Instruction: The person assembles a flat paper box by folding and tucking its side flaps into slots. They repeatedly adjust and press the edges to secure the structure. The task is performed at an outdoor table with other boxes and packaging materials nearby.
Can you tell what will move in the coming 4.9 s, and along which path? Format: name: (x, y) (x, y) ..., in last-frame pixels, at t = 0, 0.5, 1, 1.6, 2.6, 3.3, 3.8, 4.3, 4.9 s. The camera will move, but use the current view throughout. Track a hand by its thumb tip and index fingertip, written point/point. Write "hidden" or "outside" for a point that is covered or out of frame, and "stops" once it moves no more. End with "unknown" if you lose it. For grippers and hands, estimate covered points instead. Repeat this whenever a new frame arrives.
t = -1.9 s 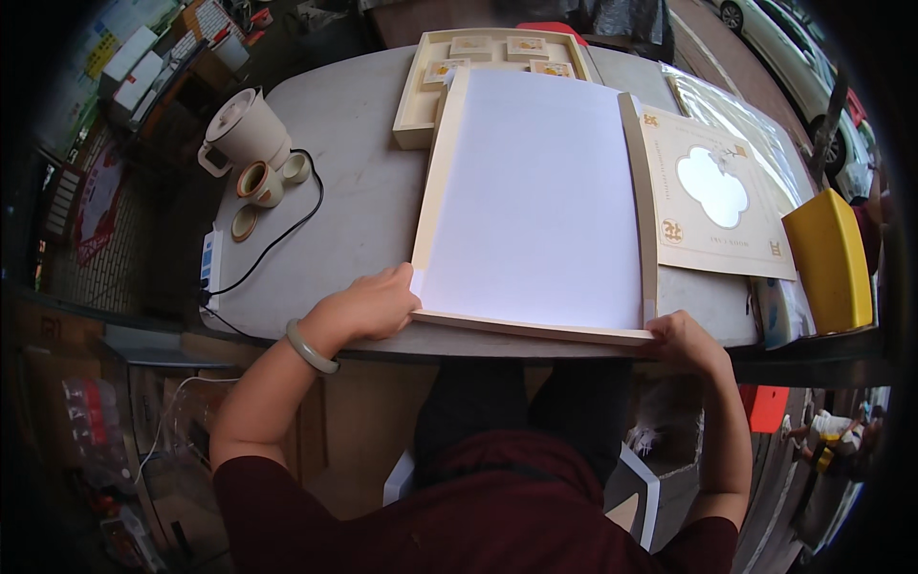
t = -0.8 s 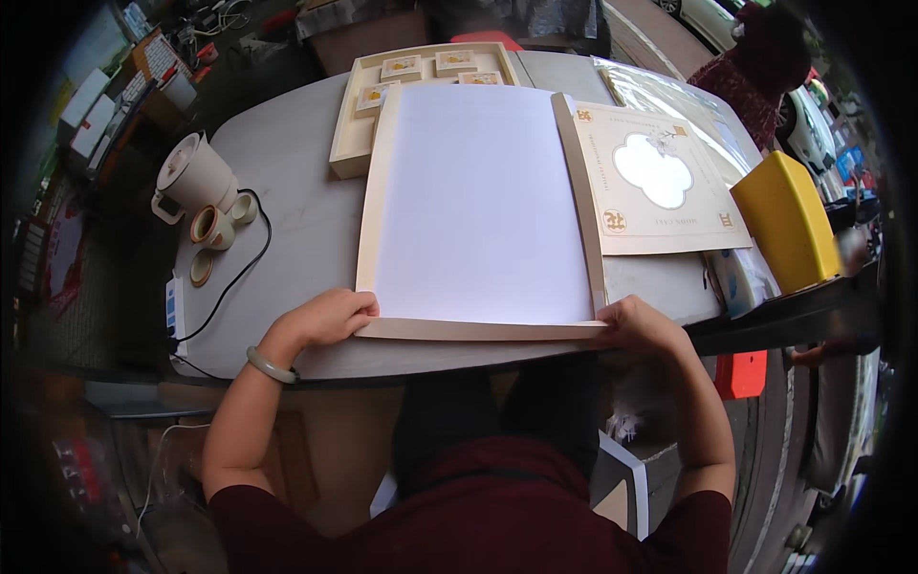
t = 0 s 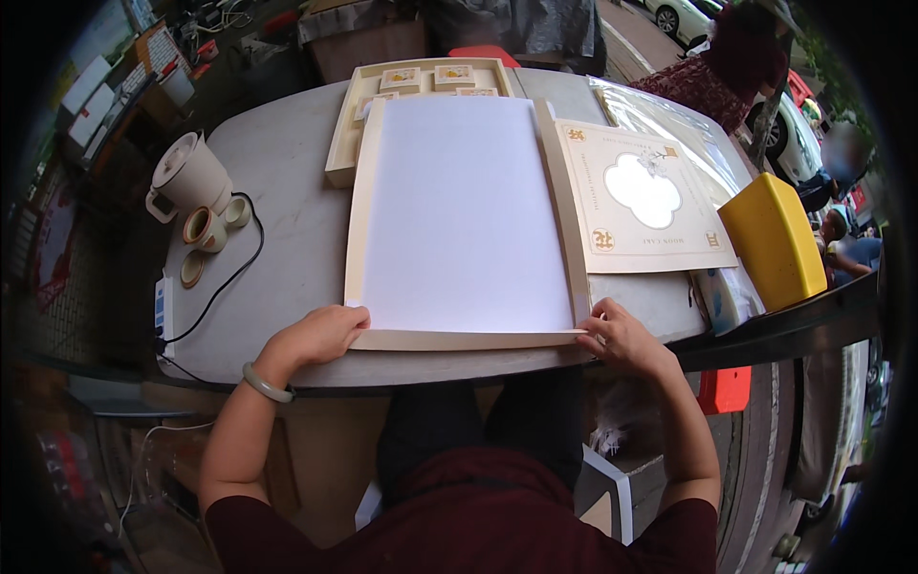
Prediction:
cream and white folding paper box: (465, 215) (465, 213) (483, 236) (489, 248) (489, 250) (473, 240) stops
left hand: (358, 331)/(358, 330) (354, 331)/(356, 330) (352, 334)/(355, 332) (348, 338)/(351, 334) (348, 341)/(351, 337) (337, 337)/(340, 335) stops
right hand: (583, 343)/(582, 330) (583, 333)/(585, 333) (566, 372)/(557, 369) (566, 401)/(546, 395) (556, 402)/(557, 399) (581, 391)/(574, 393) (578, 401)/(572, 382) (577, 377)/(568, 377) (558, 380)/(560, 367)

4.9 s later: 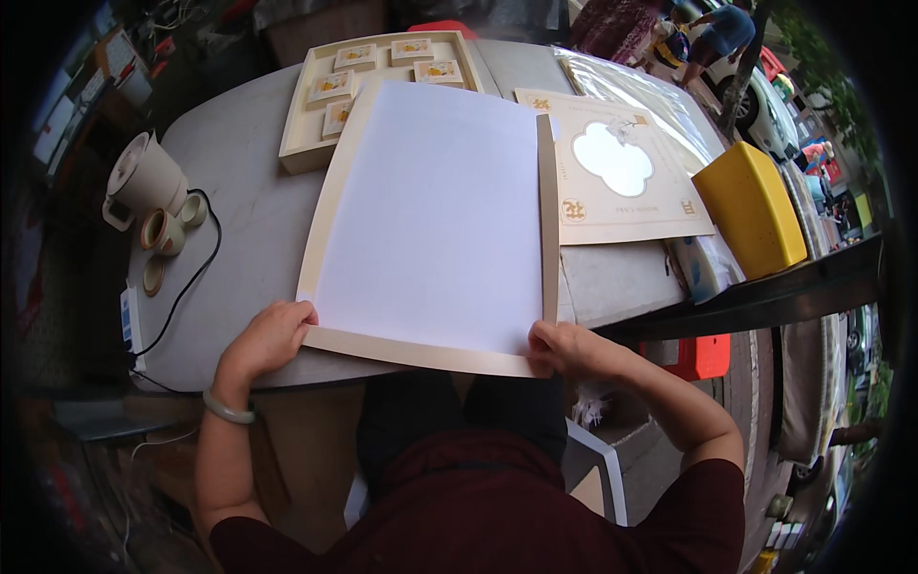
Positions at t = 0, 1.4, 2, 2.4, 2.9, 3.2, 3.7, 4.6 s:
left hand: (305, 324)/(308, 325) (311, 331)/(314, 329) (314, 329)/(313, 328) (312, 328)/(312, 329) (317, 334)/(318, 334) (323, 328)/(322, 329) (323, 329)/(321, 330) (327, 354)/(319, 338)
right hand: (536, 358)/(537, 345) (523, 360)/(530, 354) (532, 365)/(528, 359) (530, 365)/(528, 360) (541, 354)/(537, 351) (542, 355)/(537, 348) (545, 354)/(533, 346) (559, 352)/(551, 318)

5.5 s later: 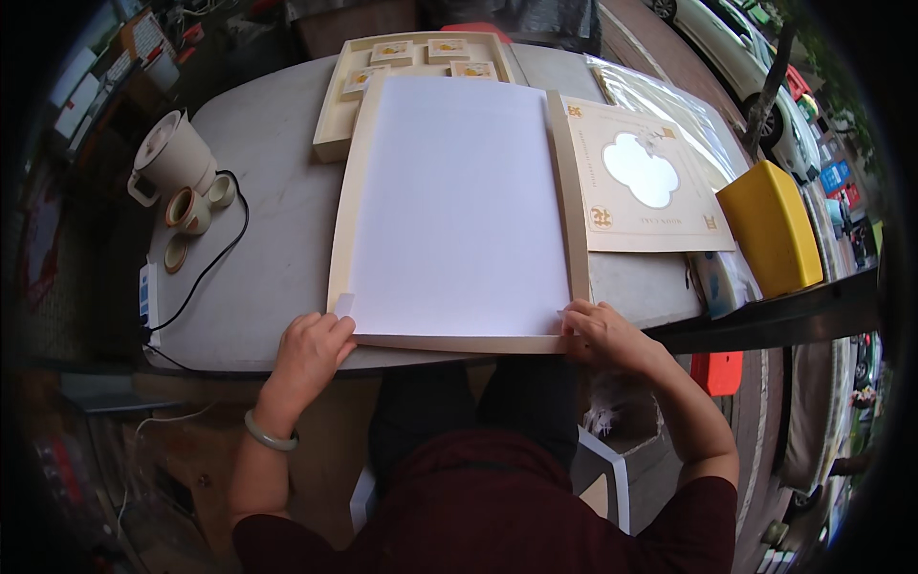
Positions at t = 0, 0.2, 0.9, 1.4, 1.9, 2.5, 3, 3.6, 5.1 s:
cream and white folding paper box: (460, 205) (458, 203) (460, 203) (472, 197) (470, 199) (478, 198) (474, 198) (471, 200) (471, 191)
left hand: (349, 344)/(342, 336) (350, 344)/(341, 335) (350, 345)/(346, 336) (412, 359)/(408, 343) (372, 349)/(380, 324) (381, 351)/(393, 328) (381, 340)/(394, 327) (387, 339)/(391, 333) (377, 343)/(385, 337)
right hand: (571, 352)/(570, 334) (576, 355)/(572, 337) (571, 346)/(554, 334) (462, 371)/(445, 326) (435, 366)/(430, 357) (413, 333)/(408, 319) (411, 340)/(407, 325) (418, 341)/(414, 321) (388, 344)/(399, 321)

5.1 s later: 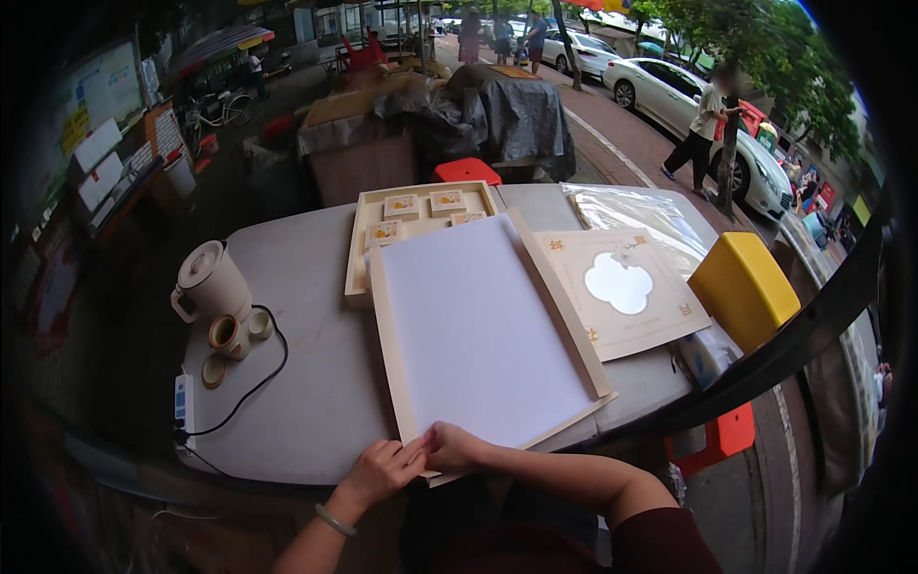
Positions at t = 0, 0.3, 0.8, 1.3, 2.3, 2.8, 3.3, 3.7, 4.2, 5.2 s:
left hand: (412, 461)/(419, 455) (414, 462)/(418, 456) (419, 462)/(421, 462) (426, 462)/(423, 467) (426, 463)/(434, 449) (425, 461)/(436, 447) (425, 462)/(434, 444) (424, 462)/(435, 444) (424, 464)/(433, 448) (429, 464)/(427, 447)
right hand: (420, 461)/(427, 443) (421, 456)/(434, 438) (467, 466)/(464, 456) (470, 476)/(467, 465) (458, 448)/(457, 447) (455, 452)/(454, 441) (459, 456)/(455, 449) (457, 459)/(453, 454) (459, 464)/(453, 455) (440, 470)/(435, 465)

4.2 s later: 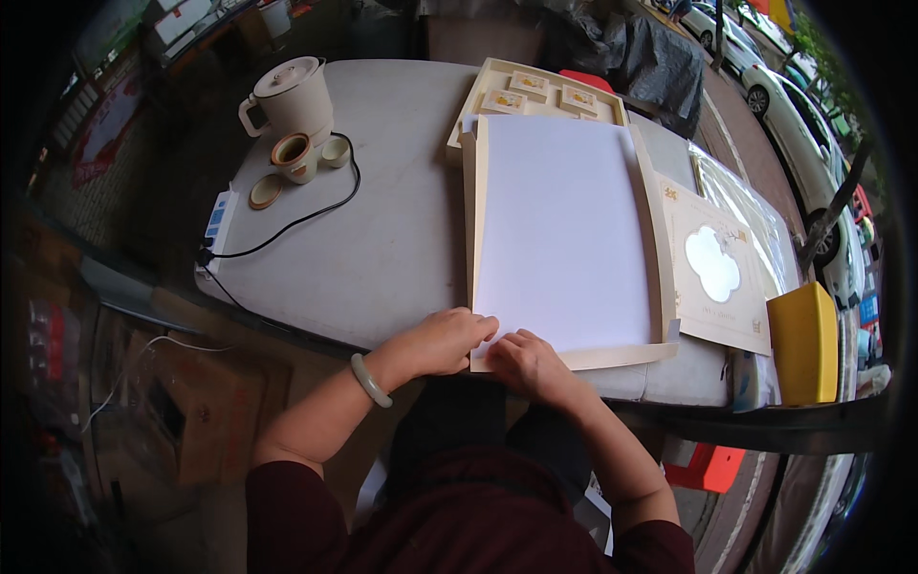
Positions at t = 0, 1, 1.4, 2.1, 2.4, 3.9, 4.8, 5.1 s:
left hand: (461, 356)/(479, 342) (467, 358)/(474, 338) (469, 359)/(475, 338) (466, 372)/(462, 368) (464, 374)/(459, 372) (458, 381)/(453, 376) (461, 380)/(461, 363) (455, 368)/(430, 327)
right hand: (497, 369)/(496, 357) (475, 369)/(472, 361) (472, 368)/(469, 362) (469, 367)/(481, 357) (472, 371)/(478, 368) (489, 390)/(485, 381) (492, 394)/(489, 384) (490, 387)/(488, 377)

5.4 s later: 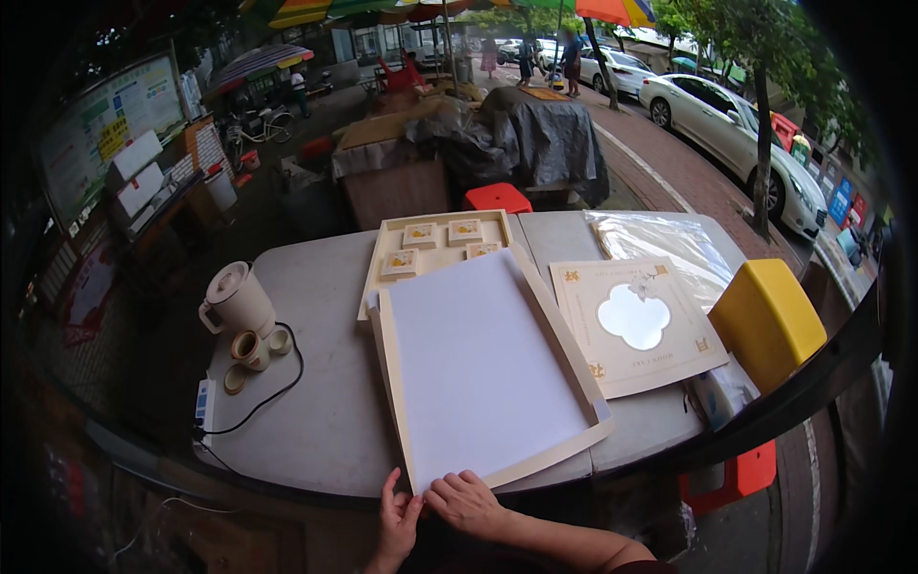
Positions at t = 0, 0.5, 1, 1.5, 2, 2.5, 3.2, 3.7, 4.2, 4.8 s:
left hand: (418, 497)/(394, 470) (419, 495)/(398, 469) (414, 491)/(401, 469) (400, 482)/(389, 463) (446, 490)/(442, 486) (448, 485)/(444, 483) (454, 483)/(446, 482) (465, 479)/(456, 476) (466, 473)/(465, 468) (506, 472)/(518, 463)
right hand: (436, 505)/(436, 499) (434, 506)/(435, 501) (432, 501)/(433, 497) (470, 487)/(458, 478) (466, 489)/(459, 483) (470, 487)/(465, 481) (506, 480)/(496, 472) (501, 477)/(497, 473) (507, 474)/(502, 468) (555, 463)/(552, 454)

